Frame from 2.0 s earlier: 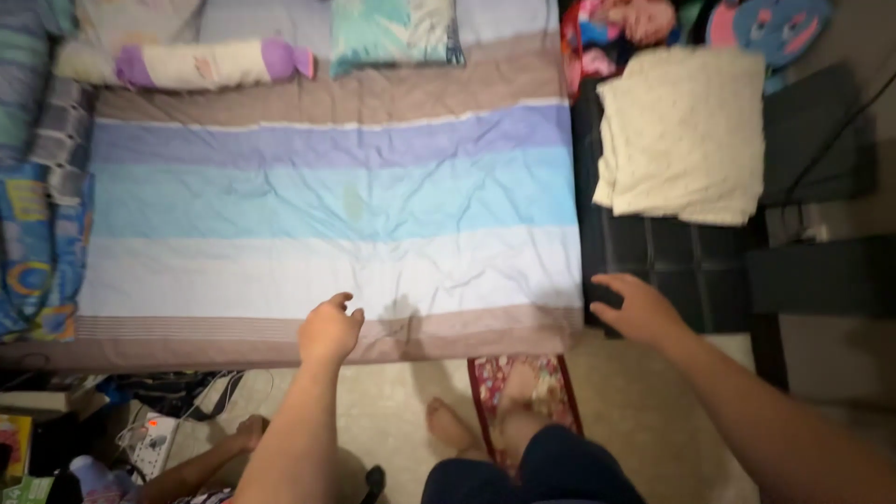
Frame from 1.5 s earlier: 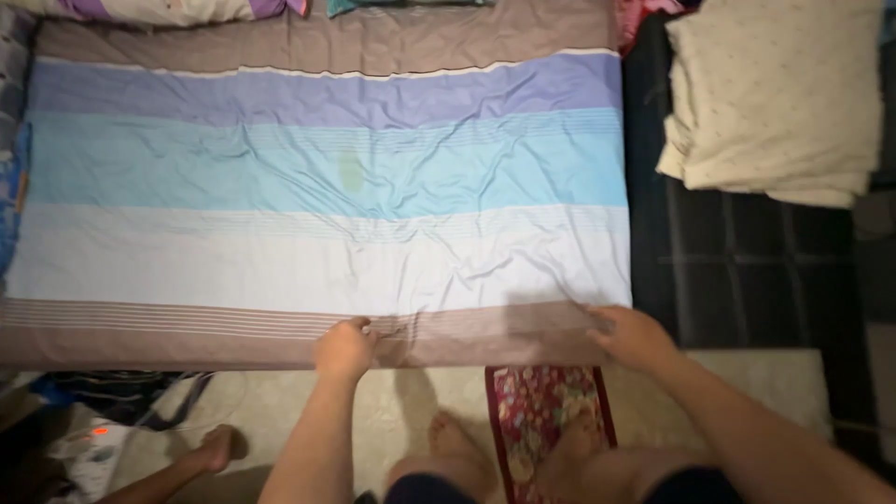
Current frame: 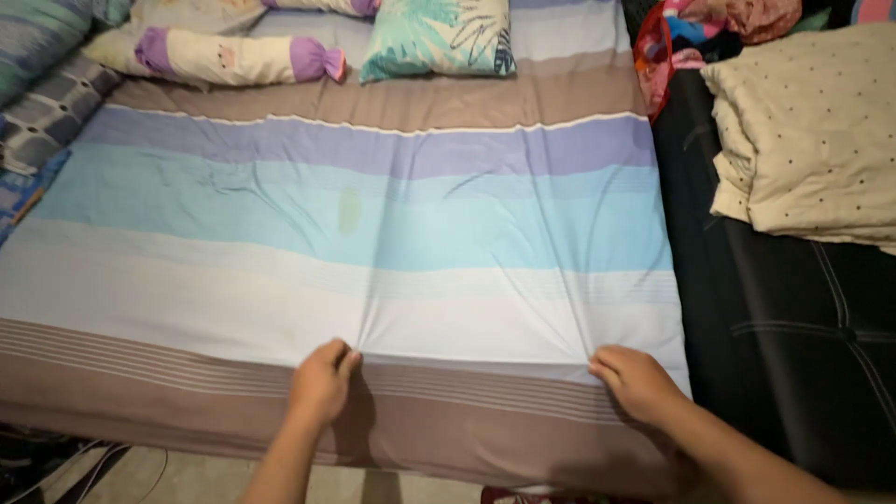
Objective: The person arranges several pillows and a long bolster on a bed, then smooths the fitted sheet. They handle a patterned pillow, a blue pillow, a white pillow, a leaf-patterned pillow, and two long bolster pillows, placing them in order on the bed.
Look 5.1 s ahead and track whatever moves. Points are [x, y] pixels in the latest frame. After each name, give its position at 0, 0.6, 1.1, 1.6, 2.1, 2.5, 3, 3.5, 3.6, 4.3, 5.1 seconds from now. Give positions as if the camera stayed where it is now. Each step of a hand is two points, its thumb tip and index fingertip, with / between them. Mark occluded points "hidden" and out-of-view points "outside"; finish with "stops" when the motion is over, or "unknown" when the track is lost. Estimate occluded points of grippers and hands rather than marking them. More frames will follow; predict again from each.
left hand: [357, 360]/[350, 374] [383, 417]/[379, 423] [327, 405]/[334, 430] [330, 391]/[327, 411] [331, 391]/[328, 421] [382, 382]/[362, 400] [433, 326]/[395, 319] outside/[411, 42] outside outside outside
right hand: [596, 370]/[607, 385] [602, 407]/[616, 413] [650, 434]/[657, 438] [657, 410]/[671, 414] [649, 412]/[675, 427] [650, 417]/[674, 382] outside unknown

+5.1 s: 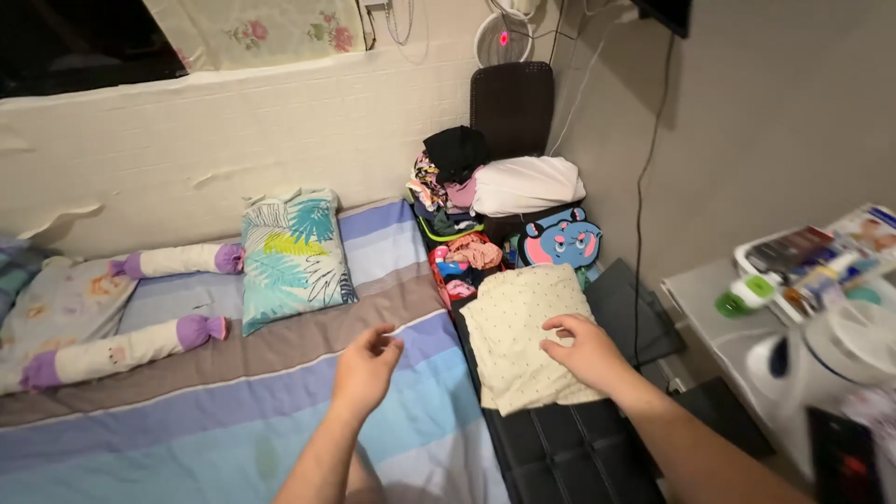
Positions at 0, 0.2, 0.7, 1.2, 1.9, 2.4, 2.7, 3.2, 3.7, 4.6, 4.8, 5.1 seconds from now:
white pillowcase: [526, 185] [526, 185] [526, 185] [526, 185] [526, 185] [526, 185] [527, 180] [532, 185] [525, 159] [494, 110] [515, 109] [533, 90]
left hand: [398, 339]/[393, 328] [363, 278]/[362, 269] [334, 174]/[342, 171] [398, 139]/[402, 137] [435, 122]/[439, 128] [479, 164]/[477, 169] [492, 186]/[499, 186] [504, 184]/[503, 190] [545, 114]/[549, 120] [442, 92]/[483, 76] [444, 108]/[469, 103] [476, 65]/[502, 58]
right hand: [541, 341]/[539, 332] [493, 303]/[493, 290] [445, 204]/[456, 206] [482, 171]/[487, 173] [488, 153]/[500, 155] [492, 179]/[499, 184] [480, 184]/[486, 188] [480, 219]/[484, 222] [497, 170]/[510, 175] [566, 43]/[559, 49] [584, 9]/[590, 22] [561, 16]/[561, 33]

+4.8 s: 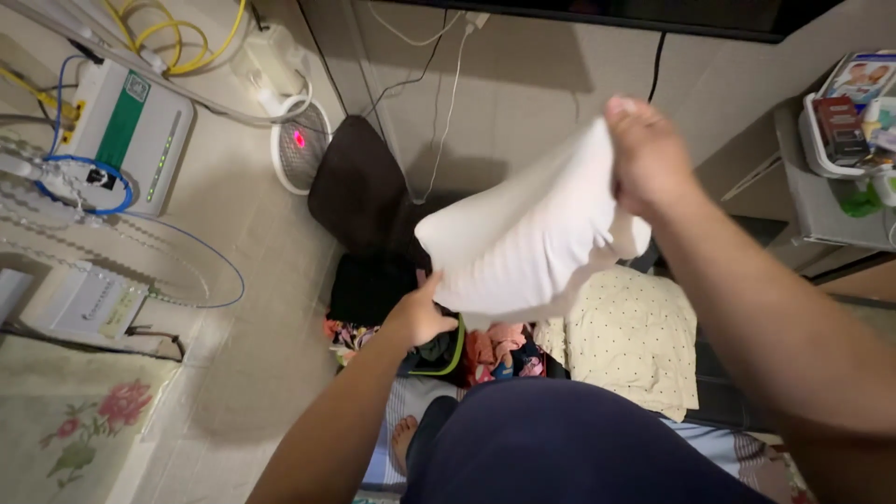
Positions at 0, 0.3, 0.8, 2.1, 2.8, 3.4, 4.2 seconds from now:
white pillowcase: [539, 238] [561, 210] [547, 270] [513, 294] [448, 311] [453, 298] [482, 340]
left hand: [452, 321]/[436, 273] [492, 259]/[470, 206] [510, 169]/[522, 158] [493, 183]/[491, 202] [439, 189]/[444, 207] [387, 191]/[396, 195] [440, 272]/[430, 241]
right hand: [624, 94]/[613, 97] [586, 121]/[586, 136] [559, 200]/[554, 186] [578, 330]/[591, 315] [518, 318]/[526, 285] [504, 286]/[504, 283] [538, 277]/[536, 273]

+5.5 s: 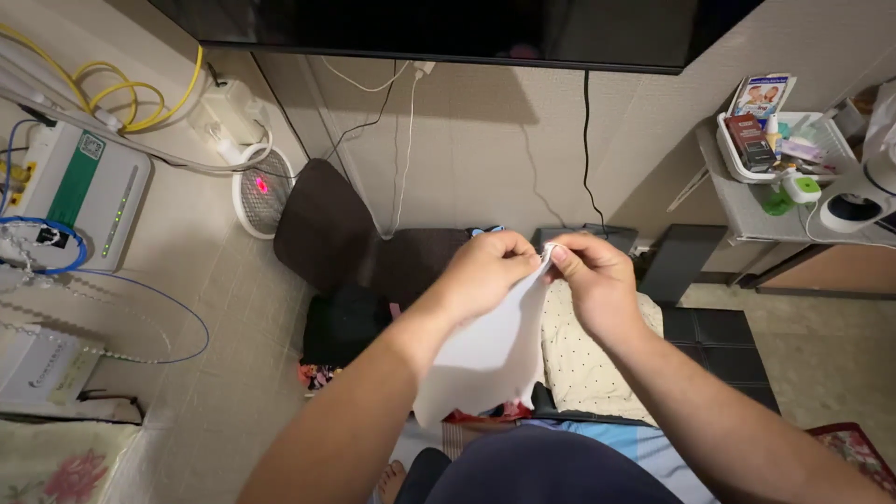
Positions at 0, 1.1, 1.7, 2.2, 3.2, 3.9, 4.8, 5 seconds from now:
white pillowcase: [490, 350] [537, 302] [513, 312] [515, 304] [503, 368] [507, 324] [437, 342] [425, 351]
pink cartoon-patterned pillow: hidden hidden hidden [488, 315] [487, 337] [525, 294] [547, 326] [550, 331]
left hand: [537, 259]/[538, 265] [400, 310]/[402, 321] [496, 307]/[493, 307] [474, 265]/[459, 217] [455, 308]/[453, 257] [477, 351]/[463, 336] [399, 296]/[371, 263] [408, 278]/[404, 274]
right hand: [552, 247]/[547, 242] [643, 174]/[648, 171] [586, 197]/[588, 192] [587, 257]/[590, 250] [513, 359]/[513, 321] [552, 261]/[543, 265] [596, 244]/[583, 234] [597, 256]/[590, 247]

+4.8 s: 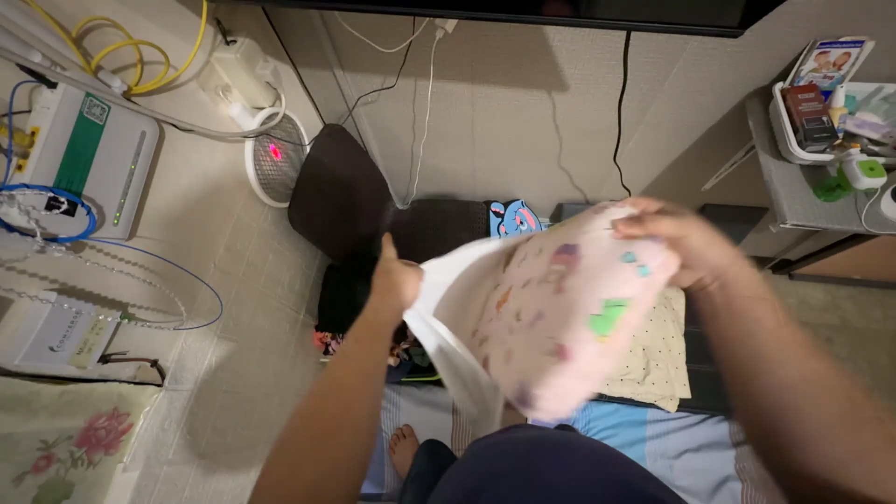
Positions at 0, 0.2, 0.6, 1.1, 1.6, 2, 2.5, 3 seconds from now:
white pillowcase: [451, 322] [438, 330] [453, 318] [439, 307] [452, 280] [482, 314] [446, 309] [491, 283]
pink cartoon-patterned pillow: [567, 315] [570, 319] [576, 291] [625, 292] [628, 288] [560, 336] [597, 330] [577, 327]
left hand: [414, 274]/[386, 238] [424, 255]/[419, 251] [449, 266]/[462, 251] [389, 279]/[392, 282] [465, 214]/[459, 208] [513, 220]/[528, 185] [365, 240]/[377, 238] [506, 284]/[513, 286]
right hand: [628, 231]/[614, 219] [628, 244]/[620, 233] [622, 209]/[606, 203] [733, 170]/[726, 171] [637, 241]/[635, 224] [511, 253]/[538, 249] [542, 258]/[552, 260] [515, 254]/[502, 246]

